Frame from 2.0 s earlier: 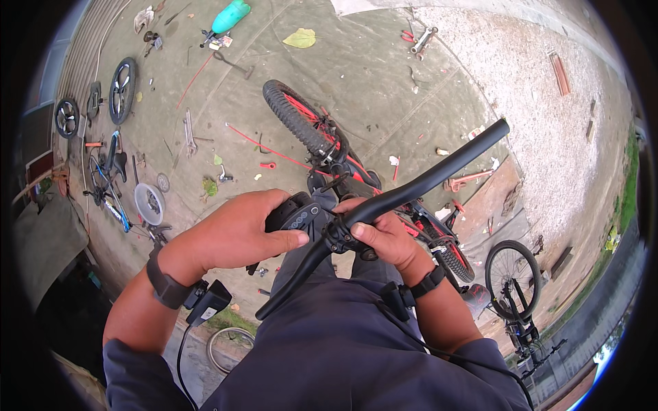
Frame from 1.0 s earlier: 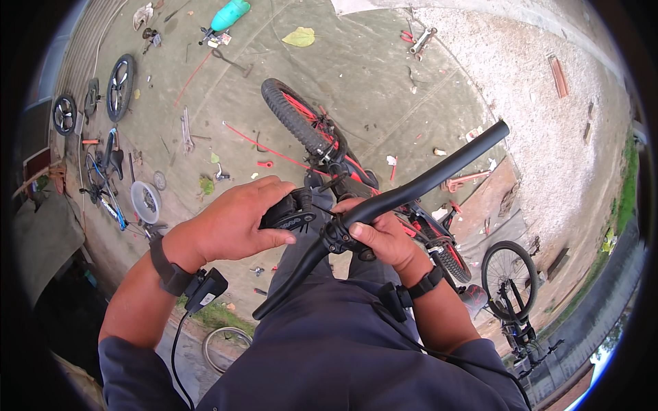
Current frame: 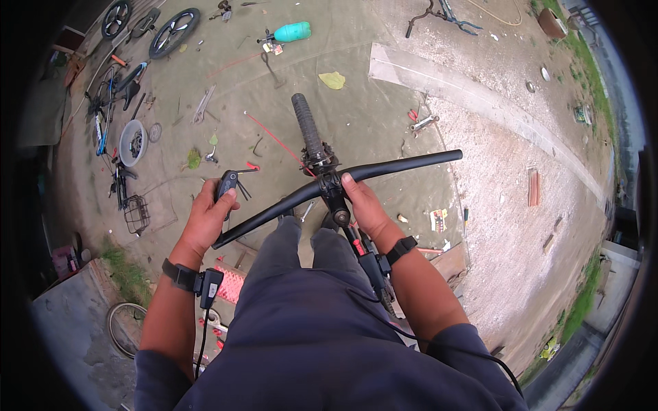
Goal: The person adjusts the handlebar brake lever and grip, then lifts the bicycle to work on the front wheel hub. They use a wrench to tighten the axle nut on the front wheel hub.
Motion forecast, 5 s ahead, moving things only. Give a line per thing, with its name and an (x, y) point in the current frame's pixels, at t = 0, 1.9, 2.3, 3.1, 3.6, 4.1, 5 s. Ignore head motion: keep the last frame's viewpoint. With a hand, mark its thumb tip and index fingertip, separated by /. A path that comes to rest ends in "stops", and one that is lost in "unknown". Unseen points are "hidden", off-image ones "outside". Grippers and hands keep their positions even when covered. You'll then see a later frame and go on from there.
black folding hex key multi-tool: (226, 187) (238, 211) (241, 211) (243, 210) (247, 198) (283, 181) (288, 174)
left hand: (231, 191)/(229, 187) (248, 217)/(228, 203) (254, 218)/(229, 202) (256, 217)/(235, 204) (251, 207)/(251, 201) (285, 188)/(282, 188) (289, 181)/(280, 187)
right hand: (347, 171)/(327, 181) (411, 159)/(416, 154) (413, 156)/(416, 153) (356, 220)/(369, 190) (328, 216)/(333, 197) (327, 220)/(332, 199) (325, 222)/(329, 197)

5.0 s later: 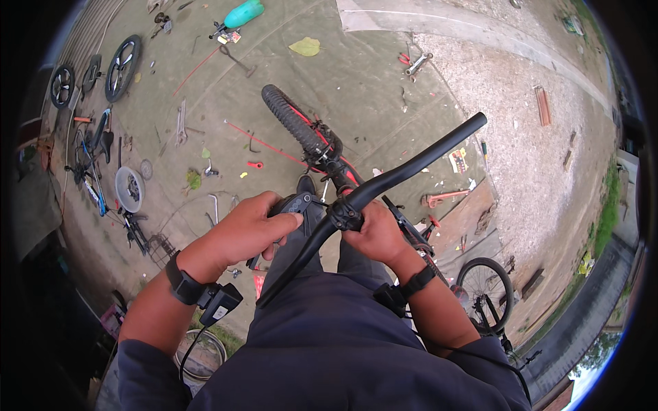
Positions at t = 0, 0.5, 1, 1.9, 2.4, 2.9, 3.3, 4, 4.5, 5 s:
black and red bicycle: (347, 191) (346, 193) (347, 193) (347, 192) (342, 219) stops
black folding hex key multi-tool: (292, 207) (296, 205) (293, 195) (302, 186) (309, 174) (301, 167) (294, 158) (296, 152) (301, 153) (304, 164)
left hand: (296, 219)/(289, 220) (304, 224)/(284, 217) (279, 207)/(298, 181) (289, 172)/(302, 163) (292, 175)/(306, 162) (287, 176)/(295, 149) (296, 151)/(280, 154) (305, 164)/(302, 142) (314, 161)/(298, 138) (309, 174)/(313, 141)
right hand: (347, 229)/(344, 202) (350, 231)/(345, 203) (351, 231)/(346, 208) (345, 232)/(344, 206) (310, 185)/(319, 163) (297, 183)/(298, 173) (298, 184)/(299, 170) (302, 189)/(302, 154) (307, 193)/(306, 141) (312, 204)/(305, 131)

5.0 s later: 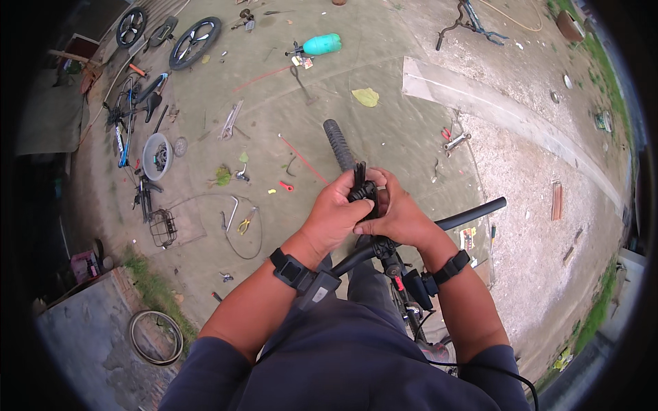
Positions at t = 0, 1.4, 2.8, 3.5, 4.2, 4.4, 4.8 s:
black folding hex key multi-tool: (363, 195) (360, 203) (358, 190) (353, 189) (354, 186) (347, 189) (352, 187)
left hand: (368, 204)/(380, 179) (364, 180)/(368, 193) (384, 192)/(362, 184) (379, 188)/(359, 184) (376, 200)/(367, 185) (369, 192)/(356, 184) (378, 195)/(368, 184)
right hand: (357, 230)/(368, 170) (381, 240)/(392, 231) (384, 232)/(406, 227) (388, 231)/(411, 228) stops

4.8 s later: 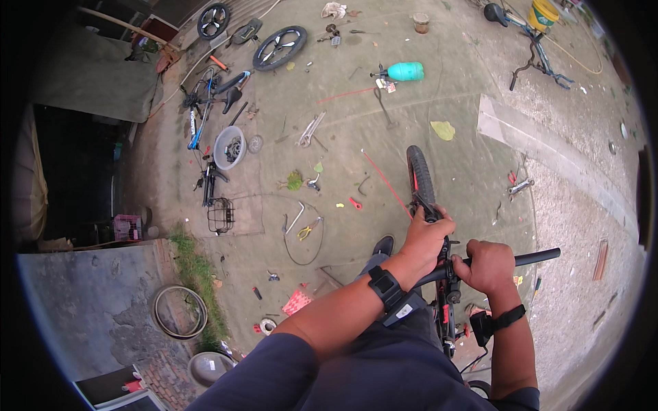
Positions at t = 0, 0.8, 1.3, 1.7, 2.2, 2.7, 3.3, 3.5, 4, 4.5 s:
black and red bicycle: (447, 273) (445, 277) (447, 276) (443, 274) (447, 271) (444, 275) (435, 270) (431, 270) stops
black folding hex key multi-tool: (430, 214) (435, 214) (433, 213) (428, 212) (452, 232) (443, 258) (416, 256) (413, 263) (403, 261) (412, 260)
left hand: (452, 225)/(444, 214) (451, 233)/(449, 217) (449, 219)/(447, 214) (430, 191)/(429, 191) (448, 230)/(445, 211) (440, 261)/(437, 248) (411, 259)/(407, 248) (407, 268)/(402, 260) (399, 264)/(397, 259) (411, 269)/(406, 254)
right hand: (455, 260)/(475, 259) (455, 265)/(475, 267) (456, 262)/(476, 265) (451, 262)/(466, 252) (466, 249)/(472, 250) (457, 257)/(462, 255) (445, 282)/(456, 267) (438, 284)/(452, 269) (433, 283)/(449, 270) (432, 283)/(448, 270)

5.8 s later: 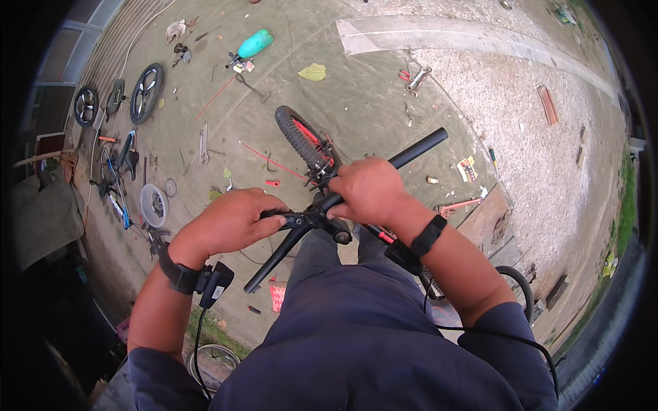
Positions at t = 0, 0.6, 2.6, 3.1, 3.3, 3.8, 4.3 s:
black and red bicycle: (324, 209) (325, 209) (331, 172) (335, 170) (336, 169) (333, 200) (338, 205)
black folding hex key multi-tool: (288, 219) (291, 201) (290, 204) (291, 206) (296, 202) (313, 188) (317, 192)
left hand: (280, 224)/(282, 213) (290, 204)/(288, 193) (289, 223)/(292, 186) (280, 197)/(282, 200) (293, 181)/(297, 194) (312, 184)/(312, 183) (317, 211)/(324, 176)
right hand: (335, 215)/(345, 195) (338, 214)/(345, 193) (308, 219)/(311, 191) (306, 216)/(301, 192) (309, 214)/(300, 187) (342, 184)/(330, 172) (344, 192)/(338, 167)

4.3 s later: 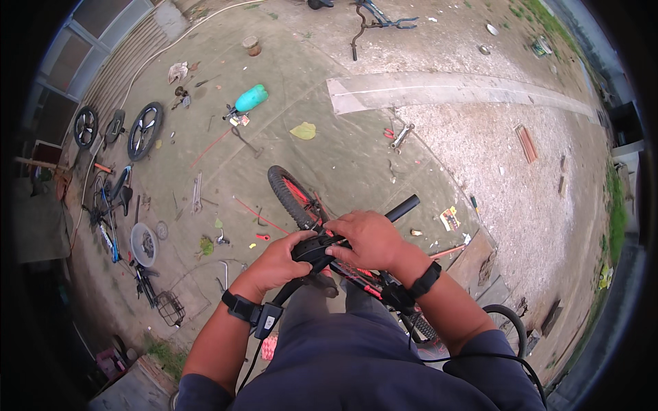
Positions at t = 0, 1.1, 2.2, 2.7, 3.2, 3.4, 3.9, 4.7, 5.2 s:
black and red bicycle: (329, 261) (320, 243) (315, 238) (317, 232) stops
black folding hex key multi-tool: (311, 250) (311, 269) (299, 270) (292, 272) (286, 273) (285, 270) (286, 266) (284, 263) (286, 260)
left hand: (311, 267)/(316, 235) (301, 277)/(294, 254) (309, 283)/(308, 253) (303, 287)/(284, 257) (291, 293)/(289, 258) (285, 292)/(288, 254) (281, 290)/(289, 248) (278, 284)/(284, 251) (275, 274)/(273, 263)
right hand: (334, 250)/(329, 228) (320, 287)/(335, 266) (320, 276)/(313, 260) (311, 268)/(312, 256) (308, 270)/(304, 258) (308, 270)/(305, 257) (293, 277)/(302, 251) (290, 275)/(303, 256) (290, 272)/(304, 254)

